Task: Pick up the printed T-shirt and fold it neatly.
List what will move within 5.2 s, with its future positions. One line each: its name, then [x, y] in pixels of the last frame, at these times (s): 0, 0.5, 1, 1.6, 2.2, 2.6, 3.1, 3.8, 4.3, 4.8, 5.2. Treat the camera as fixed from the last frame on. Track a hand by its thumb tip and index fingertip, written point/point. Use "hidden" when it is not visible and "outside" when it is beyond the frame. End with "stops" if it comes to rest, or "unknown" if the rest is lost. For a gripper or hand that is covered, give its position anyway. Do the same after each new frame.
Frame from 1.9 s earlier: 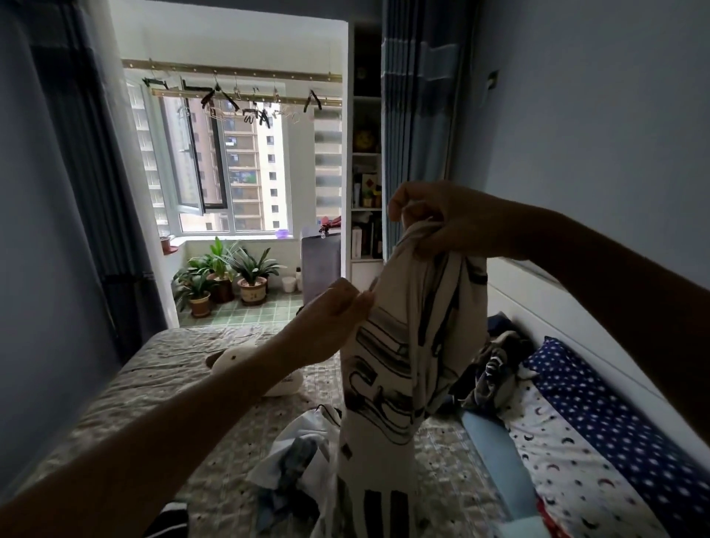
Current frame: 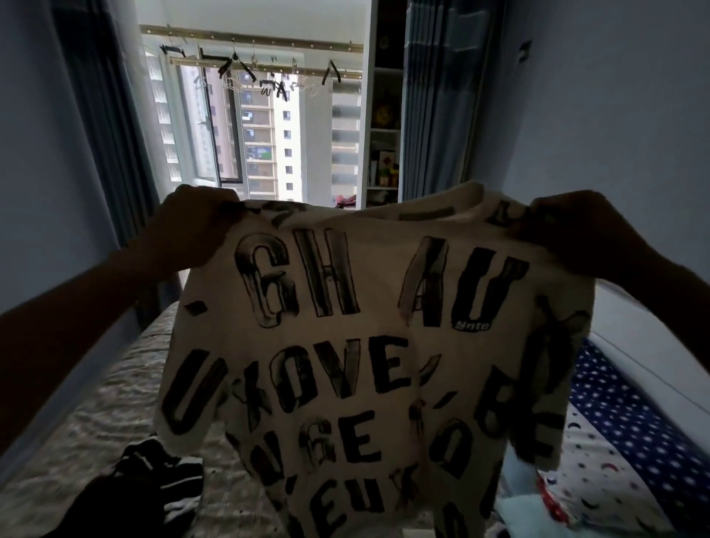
white T-shirt with black letters: [372, 372] [334, 458] [302, 534] outside outside outside outside outside outside outside outside

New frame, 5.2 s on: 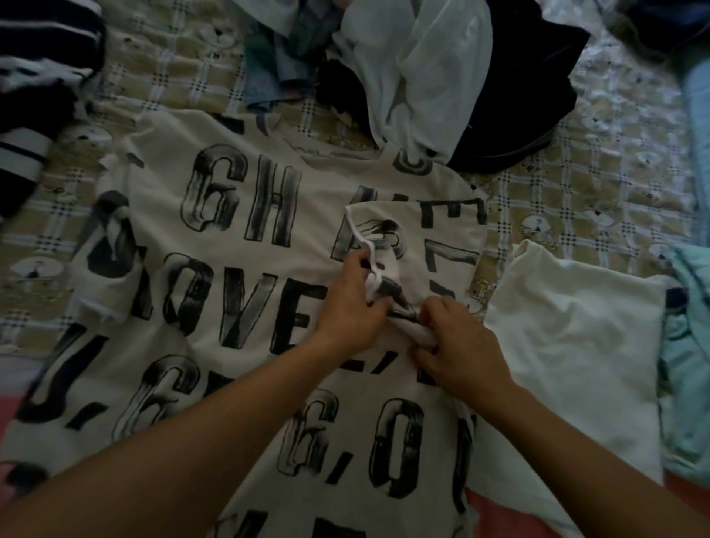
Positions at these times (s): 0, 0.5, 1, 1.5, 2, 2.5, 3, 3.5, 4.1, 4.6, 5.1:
white T-shirt with black letters: [277, 366] [255, 366] [252, 348] [209, 331] [216, 335] [260, 349] [245, 347] [262, 352] [288, 349] [285, 324] [282, 290]
left hand: [391, 296]/[380, 251] [347, 315]/[328, 299] [73, 236]/[60, 243] outside outside [173, 245]/[175, 204] [111, 231]/[117, 231] [175, 231]/[188, 225] [233, 178]/[226, 96] unknown
right hand: [413, 348]/[422, 326] [363, 272]/[371, 253] [346, 183]/[366, 164] [123, 215]/[144, 171] [128, 220]/[167, 173] [248, 259]/[244, 254] [214, 162]/[220, 135] [234, 231]/[263, 170] [404, 217]/[445, 157] unknown

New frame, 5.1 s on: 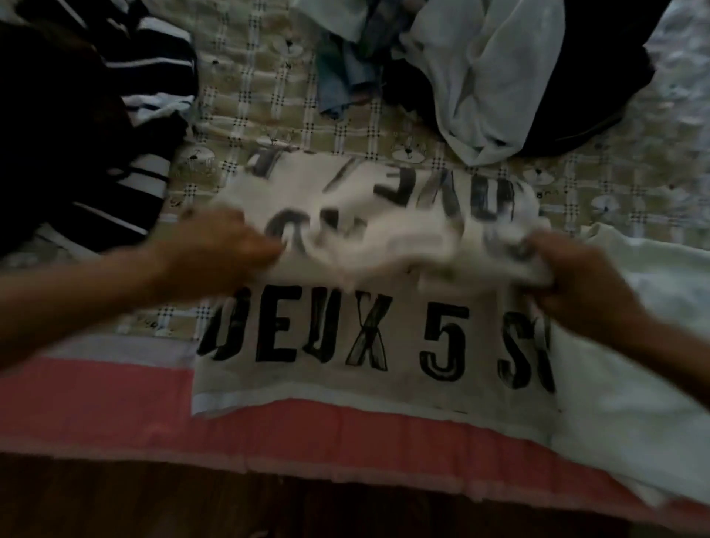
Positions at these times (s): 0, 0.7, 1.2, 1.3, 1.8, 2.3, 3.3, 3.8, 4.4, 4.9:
white T-shirt with black letters: [383, 283] [380, 310] [387, 302] [386, 290] [385, 295] [305, 304] [288, 271] [297, 282] [288, 295] [291, 287]
left hand: [247, 285]/[265, 273] [295, 273]/[285, 252] [271, 182]/[262, 189] [258, 171]/[243, 168] [454, 416]/[456, 354] [267, 247]/[305, 256] [261, 199]/[244, 191] [242, 330]/[236, 295] [249, 172]/[235, 163] [258, 190]/[234, 177]
right hand: [519, 289]/[511, 258] [464, 303]/[481, 299] [514, 218]/[530, 207] [517, 206]/[532, 199] [494, 303]/[508, 273] [292, 271]/[306, 225] [258, 404]/[239, 375] [347, 182]/[348, 178] [353, 183]/[361, 193] [356, 219]/[391, 197]

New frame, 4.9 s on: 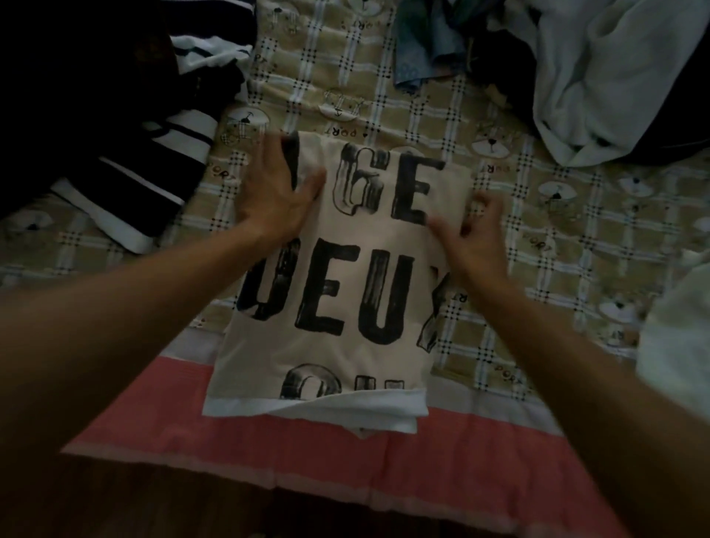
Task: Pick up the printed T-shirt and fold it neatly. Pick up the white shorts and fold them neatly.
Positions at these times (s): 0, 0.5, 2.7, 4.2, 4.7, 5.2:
white T-shirt with black letters: [344, 283] [342, 315] outside outside stops
white shorts with blue printed hems: [588, 67] [588, 67] [588, 67] [588, 67] outside [590, 213]
left hand: [320, 165]/[292, 147] [294, 249]/[267, 232] outside [702, 298]/[703, 253] [538, 218]/[529, 195] [622, 197]/[577, 158]
right hand: [433, 213]/[473, 192] [375, 474]/[393, 432] outside outside outside outside/[694, 296]

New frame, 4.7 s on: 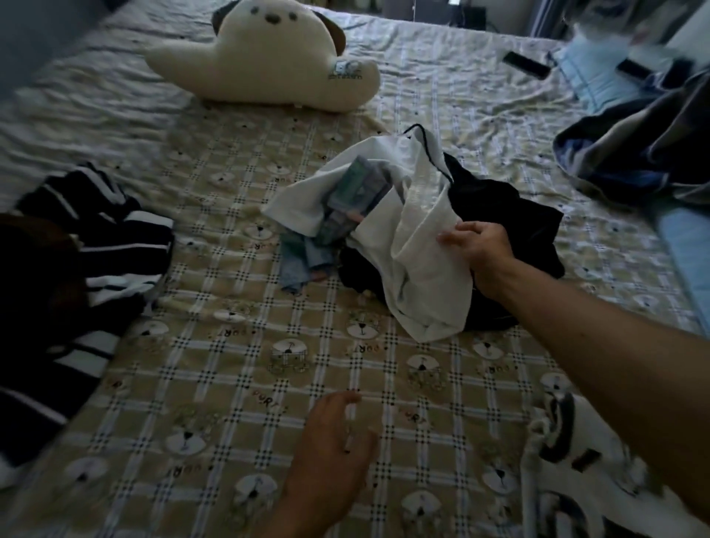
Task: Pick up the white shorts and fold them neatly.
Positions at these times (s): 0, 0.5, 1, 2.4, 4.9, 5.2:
white shorts with blue printed hems: [388, 227] [367, 439] hidden hidden hidden hidden
left hand: [375, 414]/[369, 391] [371, 432]/[351, 391] unknown
right hand: [427, 237]/[440, 234] outside unknown

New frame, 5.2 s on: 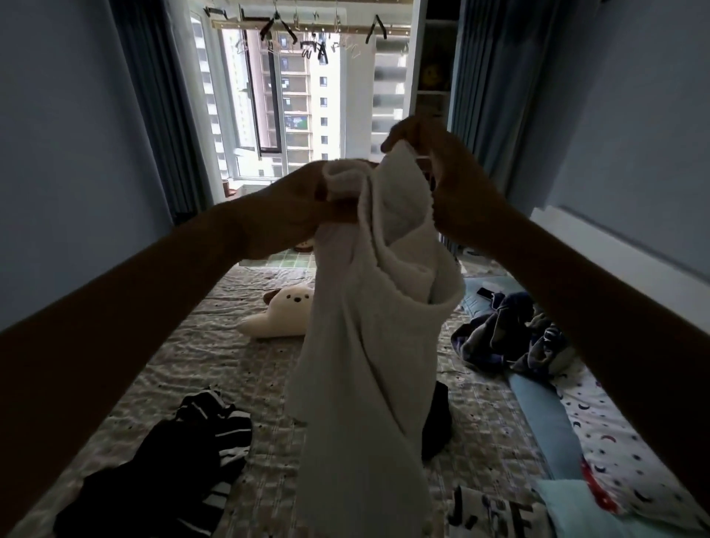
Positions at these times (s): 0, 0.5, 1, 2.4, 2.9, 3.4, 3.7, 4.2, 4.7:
white shorts with blue printed hems: [372, 349] [359, 363] [314, 371] [346, 374] [330, 421] outside [323, 529] outside outside
left hand: [367, 212]/[397, 191] [360, 228]/[374, 222] [315, 247]/[325, 235] [317, 306]/[318, 295] [298, 447]/[307, 429] outside [300, 510]/[295, 482] outside/[315, 515] outside/[297, 513]
right hand: [383, 192]/[385, 159] [406, 316]/[379, 263] [398, 317]/[390, 286] [388, 307]/[387, 297] [361, 464]/[352, 432] outside [346, 492]/[359, 466] outside/[340, 508] outside/[361, 528]

